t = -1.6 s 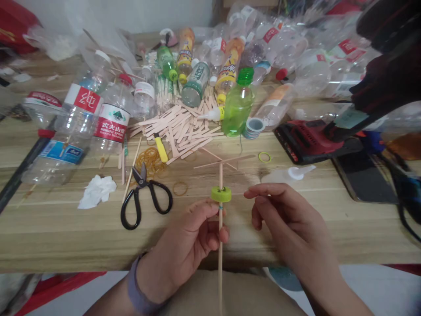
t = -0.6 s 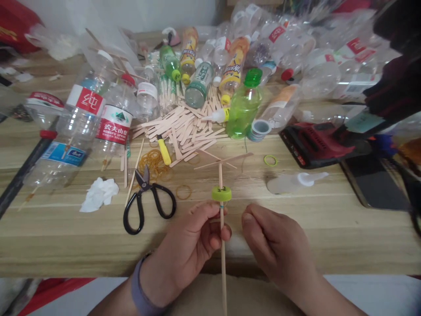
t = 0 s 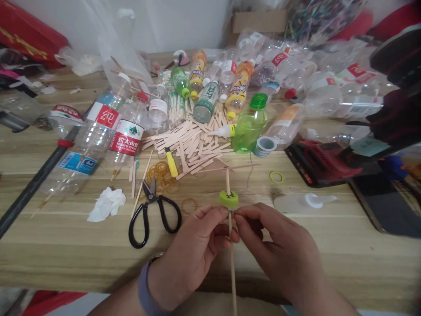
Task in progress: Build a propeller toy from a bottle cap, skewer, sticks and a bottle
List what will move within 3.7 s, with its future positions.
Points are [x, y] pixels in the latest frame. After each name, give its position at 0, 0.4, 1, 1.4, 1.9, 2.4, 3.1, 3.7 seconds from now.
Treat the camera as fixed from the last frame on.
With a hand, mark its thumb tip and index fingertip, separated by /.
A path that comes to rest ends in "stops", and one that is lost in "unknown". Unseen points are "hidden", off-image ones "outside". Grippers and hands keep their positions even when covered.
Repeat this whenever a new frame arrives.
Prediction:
wooden skewer propeller with green cap: [230, 212] [233, 208] [236, 210] [231, 206] [220, 199] [217, 195] [222, 198] [223, 199]
thin thread: [238, 215] [247, 208] [240, 218] [237, 212] [230, 206] [227, 203] [228, 206] [231, 203]
left hand: [238, 208]/[234, 217] [238, 203]/[235, 213] [243, 208]/[242, 216] [234, 205]/[231, 213] [221, 199]/[221, 205] [221, 195]/[219, 202] [228, 197]/[227, 212] [226, 197]/[225, 208]
right hand: [242, 214]/[237, 226] [255, 203]/[266, 234] [234, 198]/[256, 203] [251, 177]/[246, 200] [243, 189]/[242, 223] [244, 196]/[238, 219] [234, 204]/[227, 206] [243, 205]/[241, 217]

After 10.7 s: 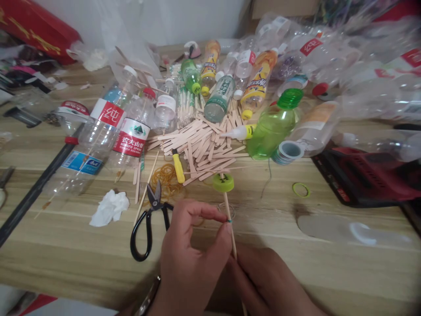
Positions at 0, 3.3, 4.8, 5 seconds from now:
wooden skewer propeller with green cap: [229, 215] [232, 221] [230, 226] [237, 230]
left hand: [217, 222]/[218, 217] [237, 217]/[222, 215] [242, 218]/[237, 237] [248, 225]/[238, 249]
right hand: [224, 255]/[222, 279] [228, 266]/[236, 308] [239, 249]/[245, 271] [252, 229]/[270, 241]

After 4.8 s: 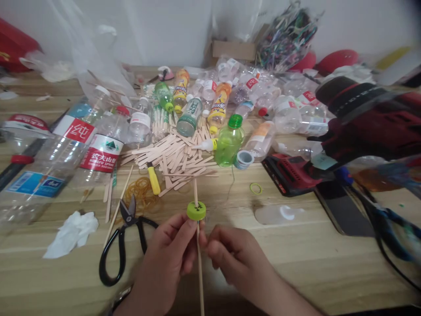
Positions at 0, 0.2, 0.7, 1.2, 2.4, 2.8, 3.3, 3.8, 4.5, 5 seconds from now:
wooden skewer propeller with green cap: [197, 223] [202, 226] [207, 223] hidden [193, 214] [192, 211] [190, 211] [193, 211] [189, 212] [189, 210]
red and black cordless drill: [352, 136] [352, 136] [352, 136] [352, 136] [352, 136] [352, 136] [352, 136] [352, 136] [352, 136] [382, 136]
thin thread: hidden hidden hidden hidden [207, 215] [205, 214] [211, 214] [213, 212] [211, 228] [210, 224]
left hand: [205, 214]/[204, 233] [210, 219]/[205, 242] [209, 220]/[209, 243] unknown
right hand: [204, 240]/[213, 262] [214, 222]/[230, 231] [211, 203]/[227, 218] [218, 198]/[230, 215] [202, 222]/[197, 225] [197, 233]/[195, 245] [196, 242]/[201, 259] [196, 247]/[208, 263] unknown

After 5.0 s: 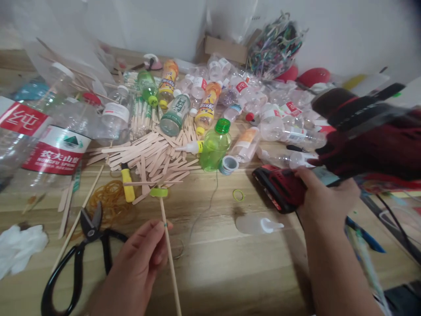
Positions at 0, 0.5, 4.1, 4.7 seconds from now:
red and black cordless drill: [352, 154] hidden [313, 160] [347, 159]

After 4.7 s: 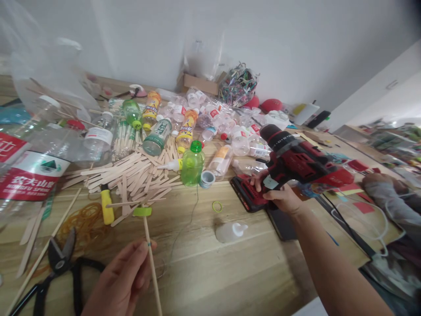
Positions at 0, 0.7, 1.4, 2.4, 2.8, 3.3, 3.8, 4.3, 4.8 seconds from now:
red and black cordless drill: [286, 169] [223, 194] stops
thin thread: [171, 250] [171, 251] [160, 245] [160, 244] [160, 244] [161, 243] [158, 243] [164, 250] [165, 249]
left hand: [148, 240]/[147, 262] [152, 244]/[152, 256] [151, 240]/[159, 245] [150, 243]/[157, 252] [151, 242]/[156, 254] [148, 243]/[158, 252] [150, 246]/[157, 251] [150, 250]/[152, 260] [153, 248]/[154, 251]
right hand: [262, 192]/[261, 184] outside/[199, 284] [154, 272]/[148, 286] [151, 273]/[142, 290] [152, 273]/[141, 292] [153, 271]/[144, 289] [152, 274]/[145, 297] [152, 279]/[151, 306] [154, 282]/[155, 304]

